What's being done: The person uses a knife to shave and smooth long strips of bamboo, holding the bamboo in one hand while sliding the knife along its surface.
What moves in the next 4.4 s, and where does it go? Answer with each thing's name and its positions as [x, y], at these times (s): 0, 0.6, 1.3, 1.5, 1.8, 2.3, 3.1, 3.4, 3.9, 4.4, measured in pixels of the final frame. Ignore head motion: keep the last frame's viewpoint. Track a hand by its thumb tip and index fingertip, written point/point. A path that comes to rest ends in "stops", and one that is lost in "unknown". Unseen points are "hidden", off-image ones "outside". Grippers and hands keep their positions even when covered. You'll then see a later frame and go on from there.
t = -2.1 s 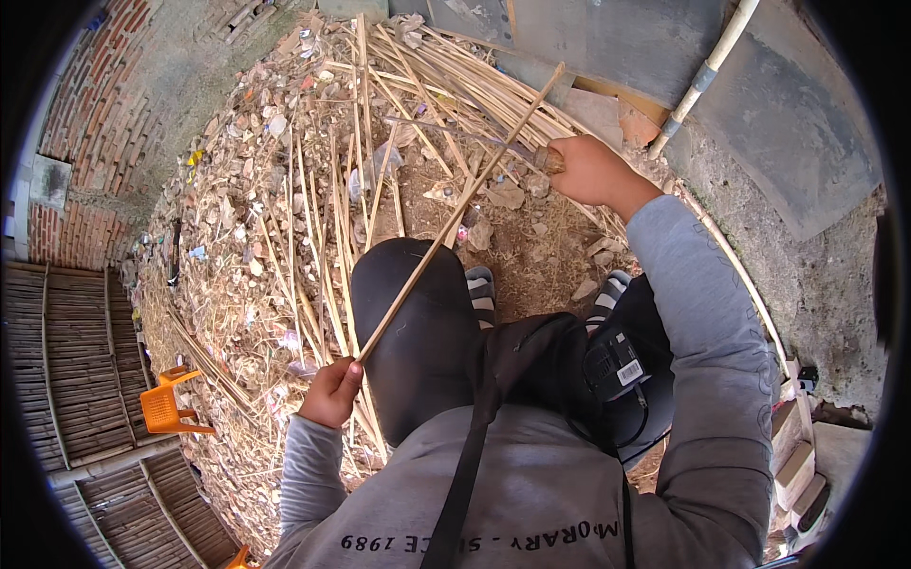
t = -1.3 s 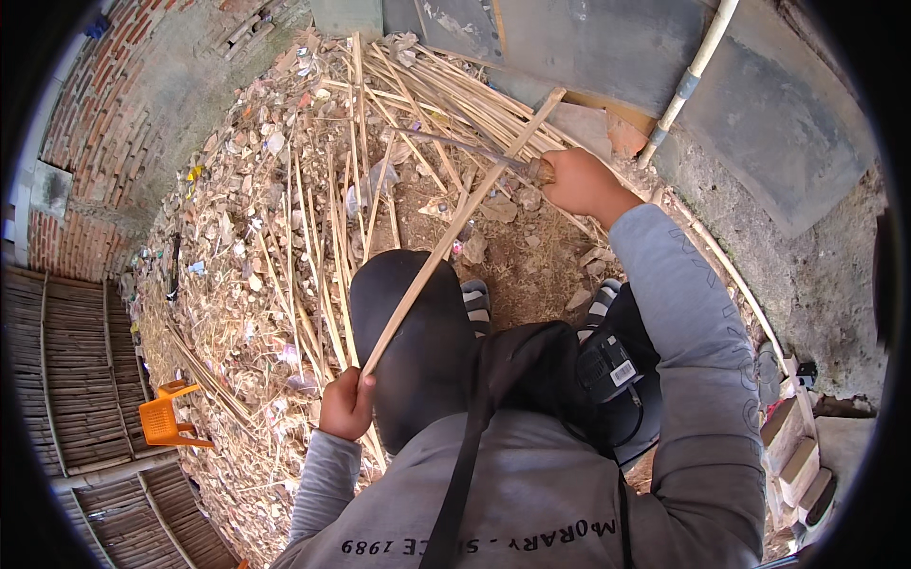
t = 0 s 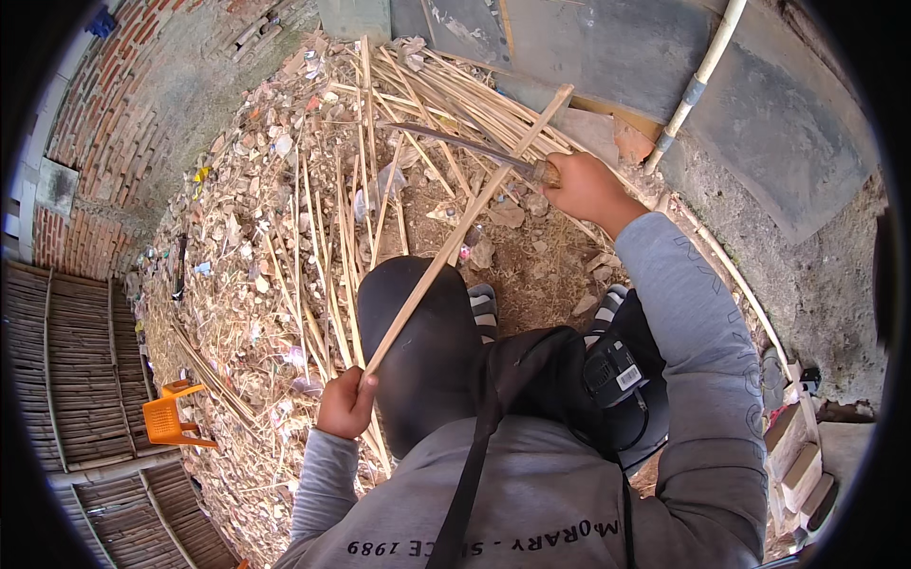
long knife with wooden handle: [477, 147] [460, 180] [490, 138] [459, 203] [470, 195] [455, 208] [479, 145] [465, 187] [463, 171] [465, 173]
long bamboo strip: [458, 233] [451, 218] [452, 237] [446, 242] [453, 247] [449, 225] [441, 215] [451, 218] [463, 213] [463, 217]
left hand: [376, 375]/[366, 393] [377, 374]/[368, 393] [367, 389]/[360, 406] [364, 389]/[361, 402] [358, 393]/[352, 395] [376, 380]/[367, 394] [363, 373]/[364, 394] [366, 364]/[362, 386] stops
right hand: [545, 191]/[549, 175] [551, 184]/[553, 168] [562, 184]/[565, 167] [550, 210]/[546, 192] [550, 211]/[547, 191] [539, 223]/[534, 206] [547, 188]/[547, 172] [539, 207]/[534, 192] [545, 202]/[542, 188] [546, 198]/[541, 183]

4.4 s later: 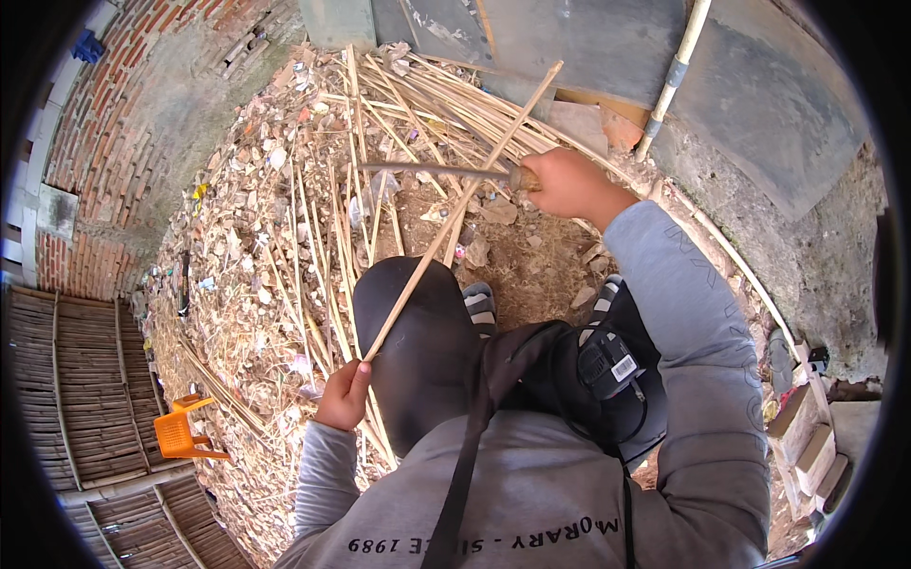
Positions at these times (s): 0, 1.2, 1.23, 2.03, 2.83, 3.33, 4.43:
long knife with wooden handle: [453, 171] [478, 154] [451, 168] [486, 156] [454, 187] [462, 143] [461, 257]
long bamboo strip: [454, 215] [441, 210] [437, 211] [444, 217] [449, 221] [464, 211] [465, 183]
right hand: [535, 190]/[530, 176] [536, 188]/[534, 176] [530, 194]/[527, 182] [532, 193]/[533, 170] [518, 218]/[524, 204] [528, 185]/[532, 170] [542, 310]/[552, 301]

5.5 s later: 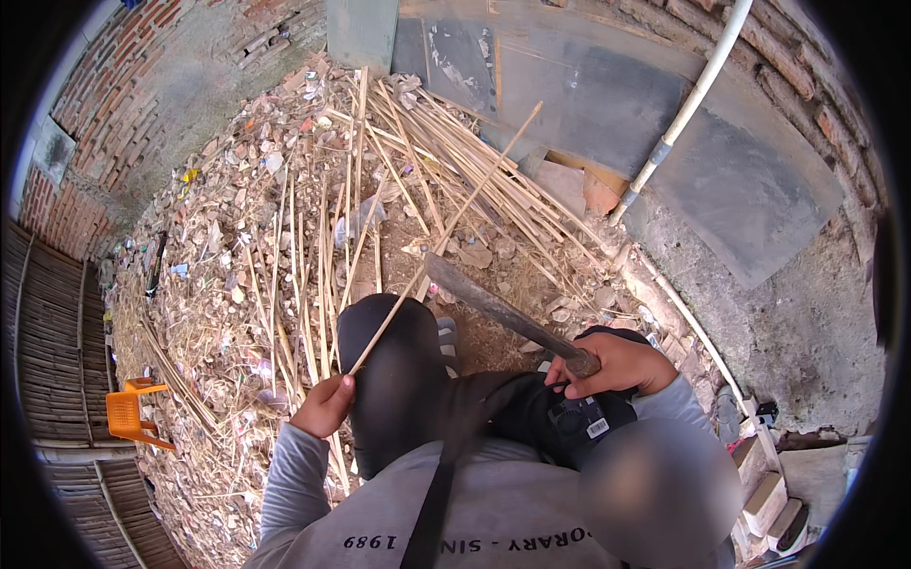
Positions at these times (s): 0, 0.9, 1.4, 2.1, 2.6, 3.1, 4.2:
long knife with wooden handle: [505, 313] [435, 258] [423, 264] [448, 246] [443, 244] [495, 219] [456, 224]
long bamboo strip: [441, 243] [437, 258] [438, 250] [455, 264] [455, 270] [459, 271] [447, 250]
right hand: [569, 398]/[555, 384] [499, 286]/[503, 266] [507, 286]/[500, 268] [524, 272]/[522, 256] [516, 276]/[513, 261] [531, 254]/[530, 239] [520, 259]/[527, 244]

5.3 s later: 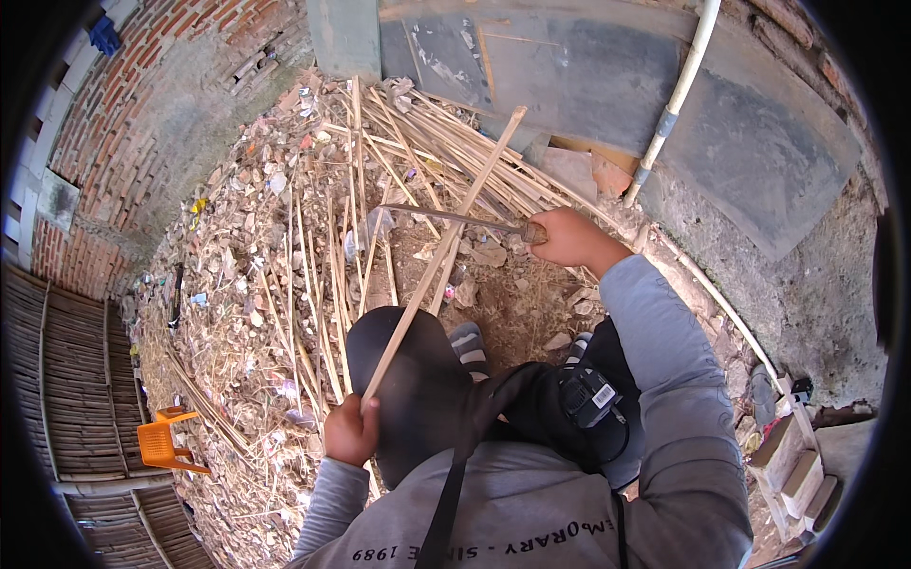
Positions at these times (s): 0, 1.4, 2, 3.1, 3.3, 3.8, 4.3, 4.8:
long knife with wooden handle: [464, 219] [441, 234] [474, 211] [488, 176] [450, 254] [456, 239] [486, 207] [463, 211]
long bamboo strip: [438, 256] [453, 257] [456, 256] [448, 254] [447, 257] [454, 249] [454, 258] [458, 251]
right hand: [534, 255]/[529, 240] [517, 262]/[518, 240] [541, 245]/[537, 229] [546, 222]/[544, 199] [534, 258]/[524, 238] [533, 251]/[527, 234] [527, 241]/[534, 227] [534, 246]/[531, 230]

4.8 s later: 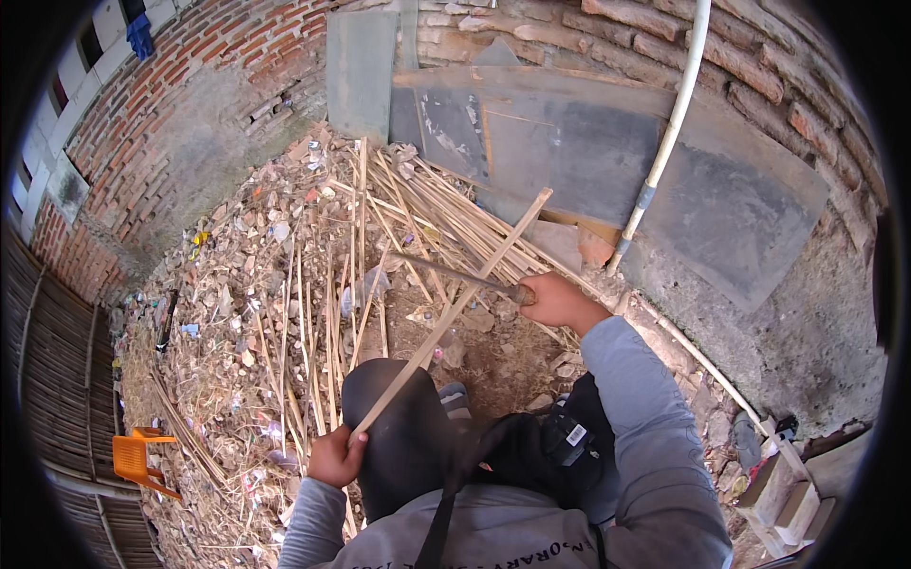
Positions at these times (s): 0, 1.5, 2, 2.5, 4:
long knife with wooden handle: [460, 276] [515, 214] [506, 225] stops
long bamboo strip: [453, 313] [447, 353] [445, 355] [451, 353] [441, 360]
right hand: [522, 311]/[520, 296] [514, 284]/[516, 283] [511, 291]/[513, 291] stops

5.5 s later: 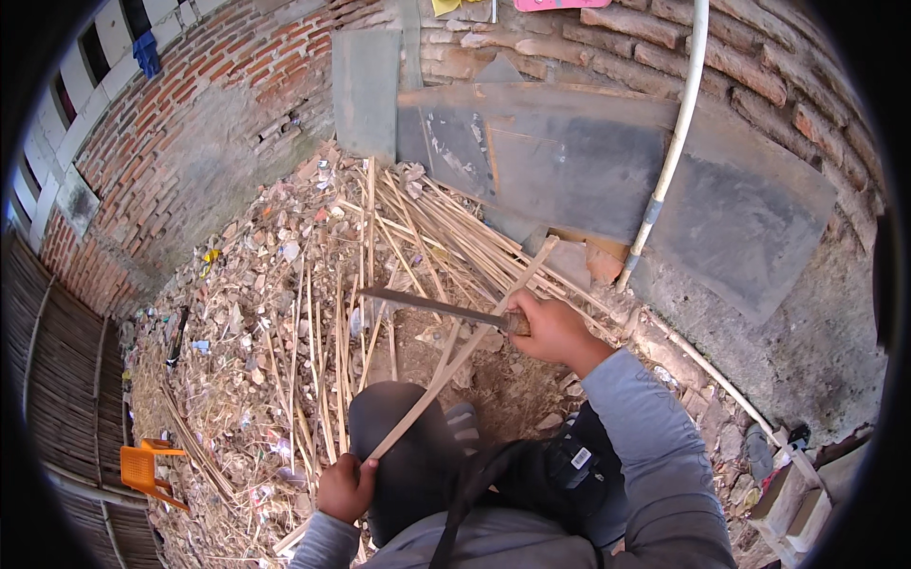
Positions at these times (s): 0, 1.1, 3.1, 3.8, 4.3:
long knife with wooden handle: [444, 309] [498, 294] [440, 346] [459, 303] [439, 345]
long bamboo strip: [455, 363] [457, 354] [444, 358] [446, 342] [452, 347]
right hand: [512, 334]/[512, 310] [523, 335]/[526, 320] [513, 354]/[509, 335] [518, 337]/[519, 325] [515, 355]/[503, 338]

